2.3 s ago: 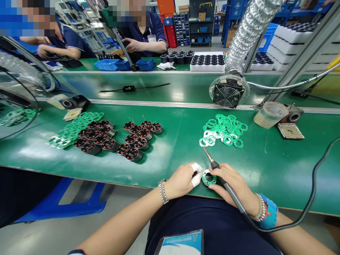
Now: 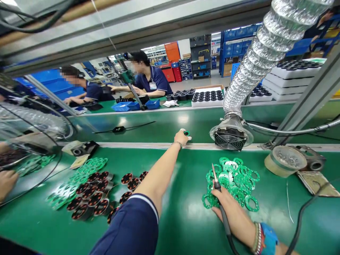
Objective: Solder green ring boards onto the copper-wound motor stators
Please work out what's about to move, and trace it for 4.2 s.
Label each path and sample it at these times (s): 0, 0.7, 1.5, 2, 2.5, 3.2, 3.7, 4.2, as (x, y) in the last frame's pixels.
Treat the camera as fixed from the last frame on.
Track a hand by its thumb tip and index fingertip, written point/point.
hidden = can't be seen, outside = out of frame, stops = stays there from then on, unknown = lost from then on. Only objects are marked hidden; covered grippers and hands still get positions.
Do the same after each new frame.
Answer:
soldering iron: (220, 202) (224, 223) outside outside outside outside outside outside
stator with green ring board attached: (186, 134) (151, 175) stops
copper-wound motor stator: hidden (147, 191) outside outside outside outside outside outside
green ring board: (209, 201) (209, 211) outside outside outside outside stops
left hand: (191, 139)/(186, 132) (156, 193)/(156, 183) outside/(191, 242) outside/(194, 254) outside outside outside outside
right hand: (216, 207)/(211, 193) (217, 223)/(209, 213) outside outside outside outside outside outside

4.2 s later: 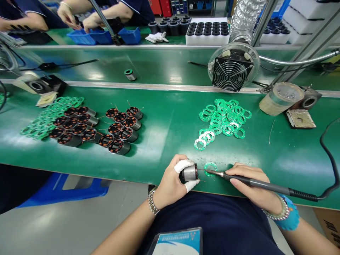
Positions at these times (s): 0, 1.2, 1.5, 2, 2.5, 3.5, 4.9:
soldering iron: (252, 182) (312, 119) (247, 174) (241, 171) (236, 169) (234, 171) (224, 168)
copper-wound motor stator: (190, 173) (189, 175) (196, 170) (196, 170) (194, 172) (195, 173) (195, 175)
green ring board: (210, 169) (210, 169) (221, 167) (217, 165) (214, 164) (214, 172) (197, 172)
left hand: (197, 180)/(195, 165) (195, 179)/(195, 166) (205, 180)/(200, 160) (203, 176)/(201, 161) (200, 183)/(198, 159) (201, 183)/(195, 165) (197, 185)/(196, 175)
right hand: (231, 178)/(225, 176) (300, 114)/(295, 103) (238, 171)/(229, 167) (226, 168)/(220, 163) (221, 165)/(216, 160) (215, 188)/(217, 165) (207, 173)/(199, 162)

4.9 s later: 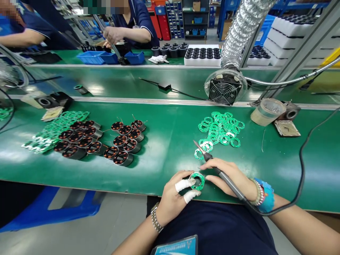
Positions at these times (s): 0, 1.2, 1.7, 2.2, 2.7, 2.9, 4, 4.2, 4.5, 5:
soldering iron: (222, 174) (214, 179) (213, 180) (212, 180) (202, 181) (200, 181) (227, 189) (230, 187) (208, 181) (210, 185)
copper-wound motor stator: (196, 183) (195, 183) (194, 184) (195, 183) (190, 186) (189, 185) (193, 183) stops
left hand: (198, 193)/(197, 183) (185, 186)/(189, 174) (175, 192)/(178, 195) (190, 187)/(190, 186) (192, 187)/(188, 185) (191, 184)/(188, 183) (188, 183)/(185, 182) (187, 184)/(185, 183) (188, 183)/(186, 182) (195, 189)/(191, 188)
right hand: (207, 180)/(200, 170) (202, 187)/(197, 173) (201, 187)/(196, 174) (202, 187)/(196, 175) (194, 181)/(187, 180) (194, 181)/(186, 180) (213, 188)/(204, 187) (214, 186)/(206, 181) (198, 188)/(190, 178) (200, 186)/(193, 180)

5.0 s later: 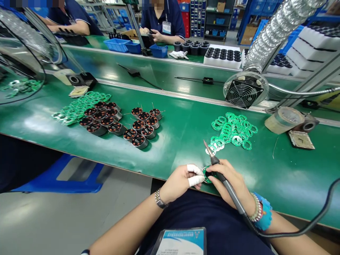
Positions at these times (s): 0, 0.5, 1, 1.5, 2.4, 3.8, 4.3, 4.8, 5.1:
soldering iron: (224, 178) (225, 177) (247, 190) (244, 183) (228, 180) (230, 181) (249, 194) (249, 194) (237, 179)
left hand: (208, 179)/(203, 179) (206, 179)/(202, 179) (205, 178)/(202, 179) (205, 178)/(202, 179) (199, 184)/(203, 183) (209, 179)/(204, 179) (207, 178)/(203, 178) stops
right hand: (212, 178)/(207, 171) (214, 175)/(209, 171) (232, 187)/(224, 185) (229, 183)/(222, 177) (215, 181)/(213, 169) (220, 179)/(215, 177) (235, 191)/(227, 182) (235, 190)/(227, 187) (224, 182)/(221, 172)

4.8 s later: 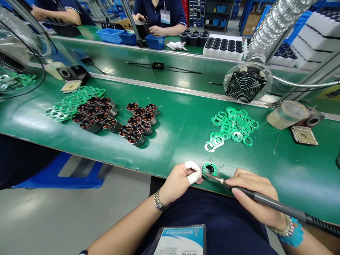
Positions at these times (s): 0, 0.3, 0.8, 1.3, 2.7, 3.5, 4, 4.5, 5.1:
soldering iron: (250, 193) (237, 177) (227, 173) (228, 173) (226, 175) stops
left hand: (204, 174)/(201, 174) (204, 174)/(200, 175) (202, 177)/(202, 175) (195, 176)/(199, 171) (201, 177)/(200, 179) (204, 174)/(204, 171) (195, 174)/(204, 167) (196, 173)/(201, 169) (200, 170)/(199, 169)
right hand: (235, 189)/(226, 185) (223, 180)/(220, 170) (211, 177)/(211, 163) (211, 177)/(211, 164) (211, 177)/(210, 165) stops

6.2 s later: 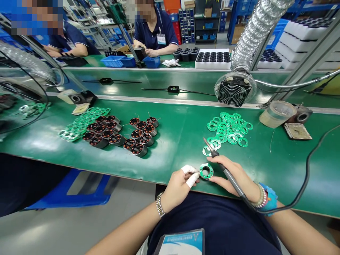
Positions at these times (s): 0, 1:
right hand: (211, 178)/(208, 162) (209, 177)/(206, 168)

